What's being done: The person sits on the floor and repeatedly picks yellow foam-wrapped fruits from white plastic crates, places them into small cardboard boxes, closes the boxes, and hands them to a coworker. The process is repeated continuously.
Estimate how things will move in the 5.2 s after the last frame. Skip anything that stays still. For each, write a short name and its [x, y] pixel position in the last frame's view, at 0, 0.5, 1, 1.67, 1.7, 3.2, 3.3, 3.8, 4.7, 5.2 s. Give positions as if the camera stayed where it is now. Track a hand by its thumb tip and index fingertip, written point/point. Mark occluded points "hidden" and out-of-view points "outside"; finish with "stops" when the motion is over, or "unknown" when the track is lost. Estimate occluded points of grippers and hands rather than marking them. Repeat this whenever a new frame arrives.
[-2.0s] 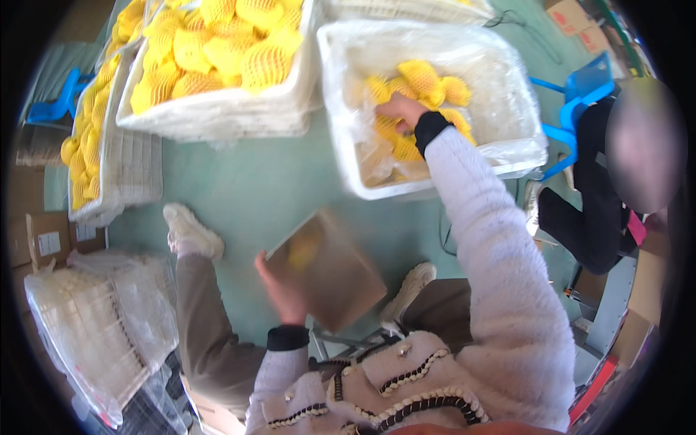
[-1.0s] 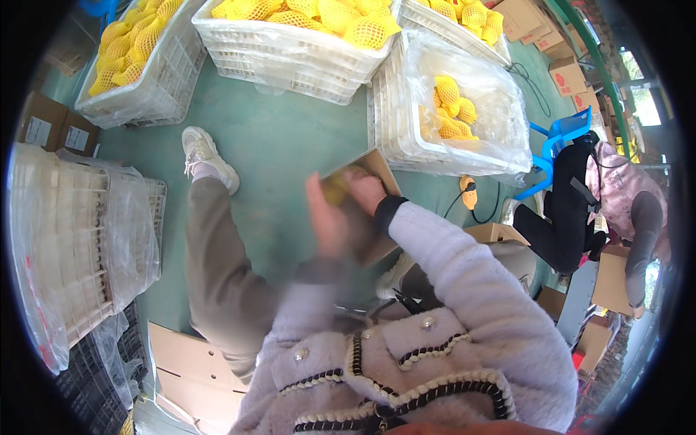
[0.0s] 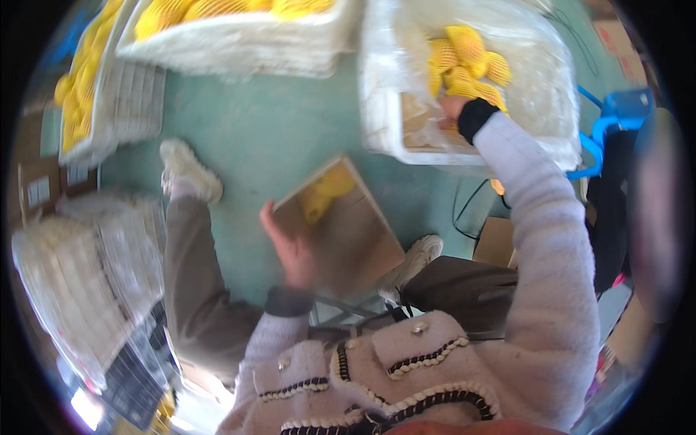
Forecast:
small cardboard box: [337, 226] [340, 225] [338, 215] [336, 223] [334, 225] [337, 223] [344, 229] [346, 206] [353, 219] [352, 238]
yellow foam-wrapped fruit: [455, 96] [381, 207] [364, 222] [353, 232] [353, 232] [353, 232] [353, 232] [353, 232] [353, 232] hidden
yellow foam-wrapped fruit: [465, 45] [465, 45] [465, 45] [463, 39] [464, 39] [350, 233] [350, 233] [350, 233] [350, 233] hidden
left hand: [299, 236]/[270, 202] [298, 228]/[271, 196] [299, 225]/[275, 196] [300, 234]/[269, 203] [299, 237]/[270, 202] [287, 224]/[270, 213] [294, 237]/[280, 229] [303, 226]/[298, 222] [306, 222]/[300, 216] [297, 221]/[299, 204]
right hand: [432, 131]/[434, 114] [395, 236]/[382, 170] [335, 241]/[334, 223] [458, 55]/[479, 36] [459, 54]/[476, 36] [404, 262]/[420, 241] [407, 245]/[408, 232] [393, 206]/[397, 190] [386, 201]/[392, 178] [412, 218]/[412, 197]

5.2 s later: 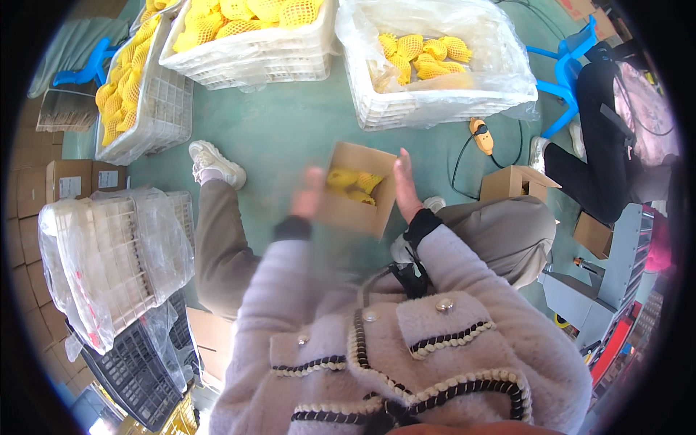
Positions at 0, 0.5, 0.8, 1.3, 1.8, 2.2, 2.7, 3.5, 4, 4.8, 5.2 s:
small cardboard box: [357, 189] [355, 196] [355, 199] [345, 200] [506, 158] [595, 189] [548, 215] [533, 224] [538, 213] [528, 234] [536, 318]
left hand: [309, 177]/[311, 168] [338, 201]/[316, 190] [335, 208]/[332, 209] [322, 204]/[330, 201] [452, 165]/[443, 141] [559, 160]/[547, 138] [518, 185]/[532, 156] [501, 200]/[512, 179] [530, 167]/[528, 167] [528, 215]/[519, 204] [557, 266]/[567, 253]
right hand: [403, 161]/[403, 153] [355, 167]/[370, 150] [351, 155]/[363, 150] [365, 192]/[371, 163] [528, 168]/[549, 127] [600, 166]/[597, 157] [583, 228]/[577, 217] [583, 226]/[573, 222] [581, 223]/[573, 218] [583, 245]/[569, 251] [574, 334]/[568, 324]

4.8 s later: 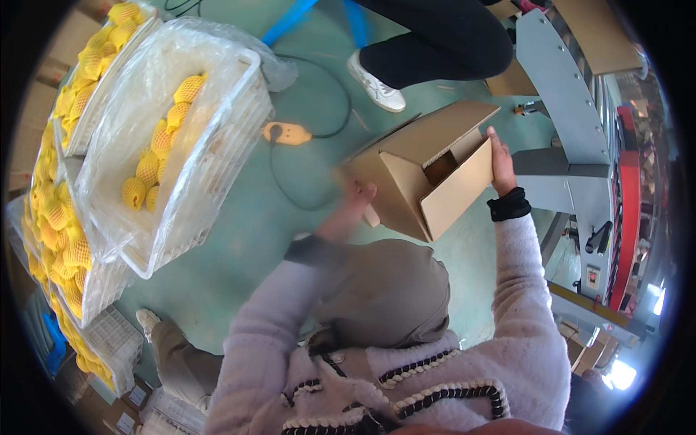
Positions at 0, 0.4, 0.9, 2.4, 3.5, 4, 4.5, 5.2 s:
small cardboard box: [422, 171] [529, 221] [453, 220] [436, 206] hidden [433, 263] stops
small cardboard box: [369, 142] [369, 142] [369, 142] [389, 152] hidden [524, 182] stops
flattened cardboard box: hidden hidden hidden hidden outside outside hidden [158, 355]
left hand: [380, 184]/[370, 169] [456, 232]/[468, 184] [392, 240]/[400, 221] [358, 174]/[363, 147] outside outside outside [137, 357]/[137, 357]
right hand: [496, 127]/[486, 145] [568, 228]/[553, 218] [490, 232]/[482, 231] [441, 190]/[451, 177] [101, 281]/[86, 272] [218, 392]/[213, 395] [199, 391]/[190, 390] [181, 399]/[147, 362]

